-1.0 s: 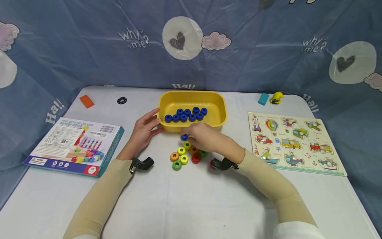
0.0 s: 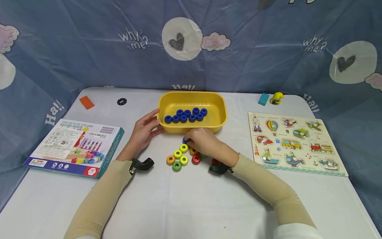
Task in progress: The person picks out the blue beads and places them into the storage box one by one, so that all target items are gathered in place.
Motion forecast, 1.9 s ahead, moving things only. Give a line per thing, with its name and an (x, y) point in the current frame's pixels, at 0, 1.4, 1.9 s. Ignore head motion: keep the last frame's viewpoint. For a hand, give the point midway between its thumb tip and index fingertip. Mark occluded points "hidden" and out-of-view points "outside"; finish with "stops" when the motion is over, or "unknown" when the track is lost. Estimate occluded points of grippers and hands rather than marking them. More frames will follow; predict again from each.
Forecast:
blue bead: (187, 141) (206, 115) (205, 114)
right hand: (182, 143) (202, 116) (202, 116)

